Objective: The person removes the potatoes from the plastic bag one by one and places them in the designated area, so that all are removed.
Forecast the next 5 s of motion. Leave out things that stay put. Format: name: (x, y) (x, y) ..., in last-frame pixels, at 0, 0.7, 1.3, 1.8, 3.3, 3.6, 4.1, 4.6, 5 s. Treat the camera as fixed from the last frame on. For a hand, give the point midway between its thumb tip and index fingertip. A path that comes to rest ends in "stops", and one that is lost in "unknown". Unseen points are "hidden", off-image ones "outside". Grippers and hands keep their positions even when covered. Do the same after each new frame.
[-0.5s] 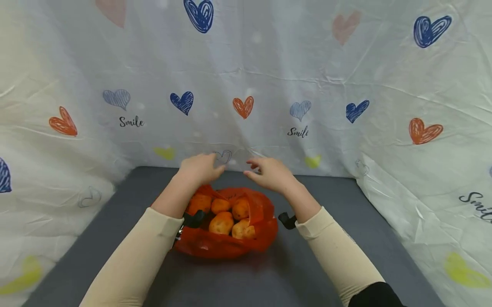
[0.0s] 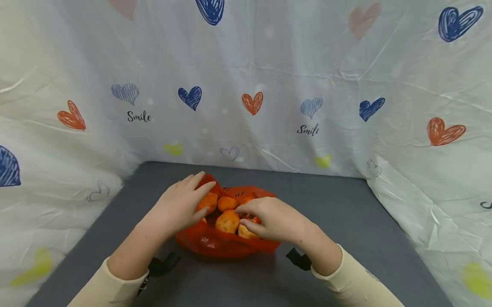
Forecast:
yellow potato: (248, 230) (251, 228) (253, 227) (257, 212) (306, 192) (313, 191) (312, 200) (308, 203) (303, 204)
left hand: (208, 195) (181, 204) (174, 207) (169, 211) (174, 216) stops
right hand: (237, 220) (257, 230) (256, 229) (262, 217) (311, 200) (318, 199) (317, 205) (312, 208) (308, 209)

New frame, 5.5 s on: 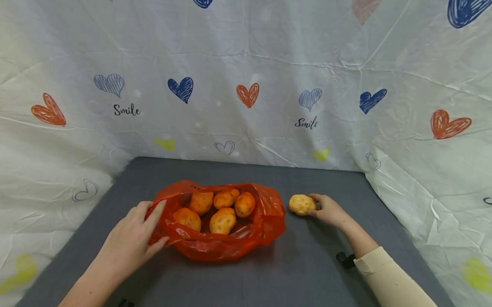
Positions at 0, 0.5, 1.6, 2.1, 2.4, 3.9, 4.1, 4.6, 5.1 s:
yellow potato: (244, 205) (244, 205) (244, 205) (244, 205) (244, 205) (245, 208) (243, 210) (244, 209) (255, 208)
left hand: (166, 222) (166, 223) (172, 224) (174, 224) (178, 223) (186, 227) stops
right hand: (307, 204) (311, 201) (270, 196) (235, 216) (235, 214) (247, 212) (246, 210) (248, 207) (260, 208)

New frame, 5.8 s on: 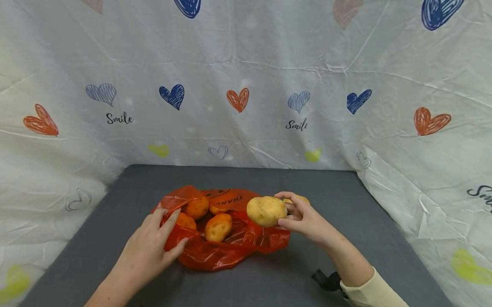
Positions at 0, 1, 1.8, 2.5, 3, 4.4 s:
yellow potato: (266, 211) (293, 205) (312, 198) (322, 200) (326, 202) (324, 205)
right hand: (274, 209) (302, 202) (321, 199) (331, 200) (335, 204) (331, 197)

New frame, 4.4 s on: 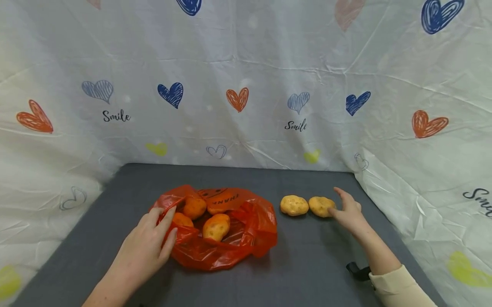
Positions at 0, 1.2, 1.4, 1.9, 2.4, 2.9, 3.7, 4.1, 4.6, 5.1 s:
red plastic bag: (218, 250) (217, 249) (217, 247) (214, 247) (213, 247) (213, 247) (211, 249) (210, 251) (205, 250) (209, 247)
yellow potato: (216, 228) (216, 228) (216, 228) (216, 228) (216, 228) (216, 227) (214, 231) (216, 230) (229, 228) (256, 226)
left hand: (174, 221) (167, 210) (164, 208) (167, 205) (171, 207) (175, 207) (178, 209) (175, 210) (159, 217) (155, 221)
right hand: (329, 198) (271, 193) (258, 195) (230, 214) (225, 220) (220, 225) (219, 230) (220, 231) (229, 226) (253, 223)

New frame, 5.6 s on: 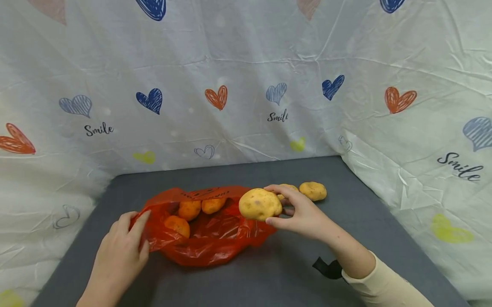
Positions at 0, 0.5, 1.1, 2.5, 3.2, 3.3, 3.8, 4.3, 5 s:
yellow potato: (260, 205) (282, 197) (297, 198) (289, 209) (285, 207) stops
left hand: (145, 226) (145, 228) (142, 231) (141, 233) (142, 233) (142, 232) (147, 234) (152, 235) (157, 232)
right hand: (263, 206) (286, 201) (300, 200) (293, 206) (252, 204) (244, 206) (219, 209) (219, 218) (221, 223)

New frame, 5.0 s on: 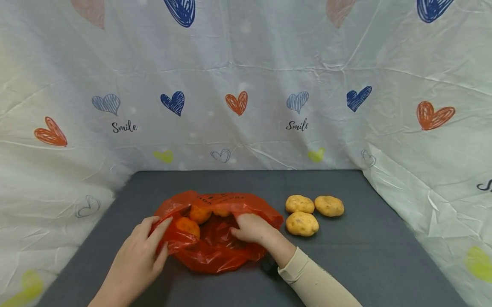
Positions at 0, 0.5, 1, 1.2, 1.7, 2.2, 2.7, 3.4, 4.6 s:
yellow potato: (223, 209) (223, 209) (226, 210) (228, 212) (226, 212) (225, 229) (235, 234) (274, 229) (334, 225)
right hand: (231, 229) (228, 225) (229, 224) (230, 225) (229, 224) (223, 228) (239, 233) (279, 225) (340, 224)

